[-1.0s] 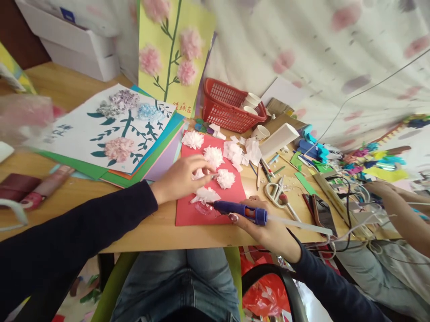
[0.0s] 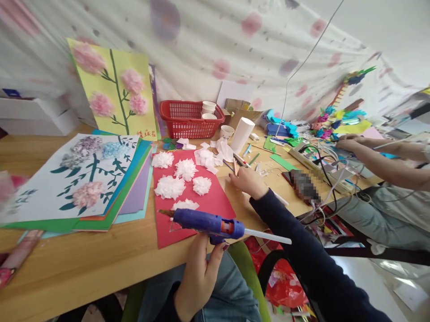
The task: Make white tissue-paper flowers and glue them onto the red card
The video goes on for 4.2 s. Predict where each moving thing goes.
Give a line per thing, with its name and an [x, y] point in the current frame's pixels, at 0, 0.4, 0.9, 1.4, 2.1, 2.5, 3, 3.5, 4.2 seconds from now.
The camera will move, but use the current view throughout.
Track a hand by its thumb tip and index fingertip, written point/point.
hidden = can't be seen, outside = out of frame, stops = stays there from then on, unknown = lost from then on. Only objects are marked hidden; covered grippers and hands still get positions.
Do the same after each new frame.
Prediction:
blue hot glue gun: [207, 224] [207, 227] [208, 223] [208, 230] [209, 233] [209, 237] [208, 237] [208, 227] [206, 238]
pointed wooden stick: [235, 165] [231, 169] [321, 192] [330, 266] [333, 228] [304, 206] [332, 227] [335, 266] [321, 220]
left hand: [222, 242]/[223, 232] [222, 243]/[225, 237] [224, 241]/[223, 238] [227, 244]/[227, 235] [226, 245]/[229, 235] [225, 248]/[231, 238] [229, 247]/[232, 238] [228, 244]/[227, 232] [226, 250]/[230, 237]
right hand: [234, 174]/[236, 178] [235, 180]/[237, 186] [282, 190]/[277, 195] [261, 240]/[253, 232] [260, 222]/[256, 231] [260, 217]/[265, 231] [267, 222]/[265, 234] [263, 226]/[261, 235] [268, 220]/[269, 236]

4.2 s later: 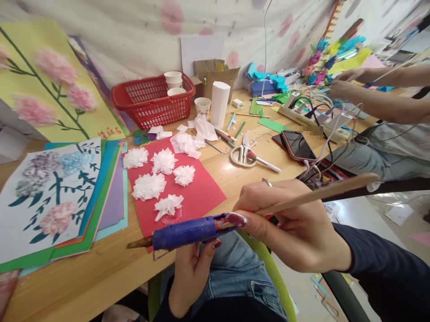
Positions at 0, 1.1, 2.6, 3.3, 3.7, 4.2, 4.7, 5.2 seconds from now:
blue hot glue gun: [191, 233] hidden [182, 234] [183, 241] [179, 236] [166, 192] [160, 203] [189, 208]
pointed wooden stick: [306, 198] [294, 193] [283, 191] [277, 195] [265, 193] [278, 206] [277, 173] [211, 158]
right hand: [235, 217]/[240, 234] [222, 206]/[222, 216] [224, 210]/[224, 228] [233, 206]/[236, 238] [240, 194]/[247, 224] [247, 200]/[238, 212] [248, 171]/[245, 182] [245, 208]/[233, 190]

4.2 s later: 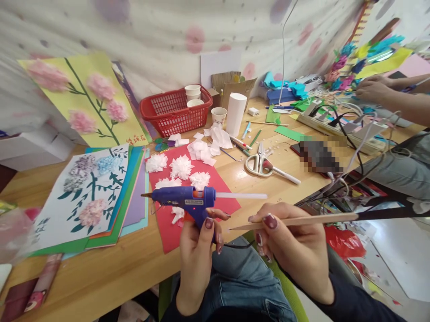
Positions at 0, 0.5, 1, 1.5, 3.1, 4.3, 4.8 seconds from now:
blue hot glue gun: [185, 198] [178, 207] [204, 214] [224, 174] [198, 216] hidden hidden
pointed wooden stick: [296, 221] [295, 186] [225, 168] stops
left hand: [210, 216]/[214, 217] [226, 221]/[217, 228] [237, 221]/[236, 229] [248, 199]/[247, 195] [155, 233]/[164, 209] [159, 231]/[167, 208] [213, 214]/[224, 225]
right hand: [263, 212]/[254, 223] [264, 183]/[261, 193] [261, 220]/[248, 201] [243, 202]/[231, 187] [184, 226]/[204, 229] unknown

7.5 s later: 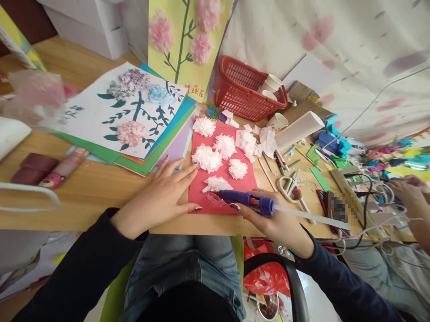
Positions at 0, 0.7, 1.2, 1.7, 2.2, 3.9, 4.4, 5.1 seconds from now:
blue hot glue gun: [247, 201] [247, 206] [252, 207] [256, 210] hidden hidden hidden [243, 201]
right hand: [233, 204]/[242, 215] [234, 210]/[239, 219] [237, 211]/[246, 219] [242, 211]/[257, 227] unknown

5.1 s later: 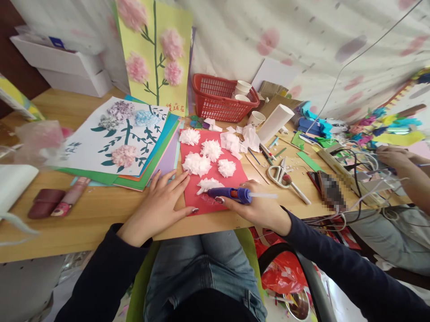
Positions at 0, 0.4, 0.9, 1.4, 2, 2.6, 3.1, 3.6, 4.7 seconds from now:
blue hot glue gun: [231, 194] [234, 201] [235, 201] [236, 202] [231, 200] [237, 203] [241, 204] stops

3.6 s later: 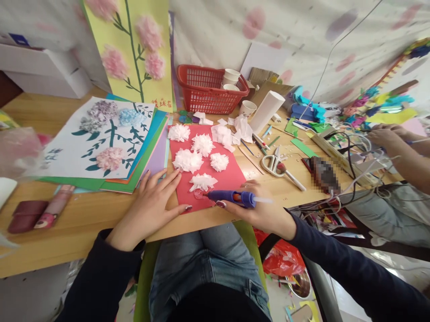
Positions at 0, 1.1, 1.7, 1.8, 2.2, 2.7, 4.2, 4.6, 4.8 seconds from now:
blue hot glue gun: [232, 198] [235, 198] [238, 193] [240, 192] [241, 195] [243, 193] [237, 204] [232, 204] [228, 202]
right hand: [219, 202]/[229, 208] [222, 203]/[228, 208] [227, 197]/[245, 209] [227, 196]/[244, 208] [228, 199]/[246, 211] [230, 195]/[244, 208] [225, 207]/[229, 212] [220, 206]/[231, 215] [214, 205]/[232, 216]

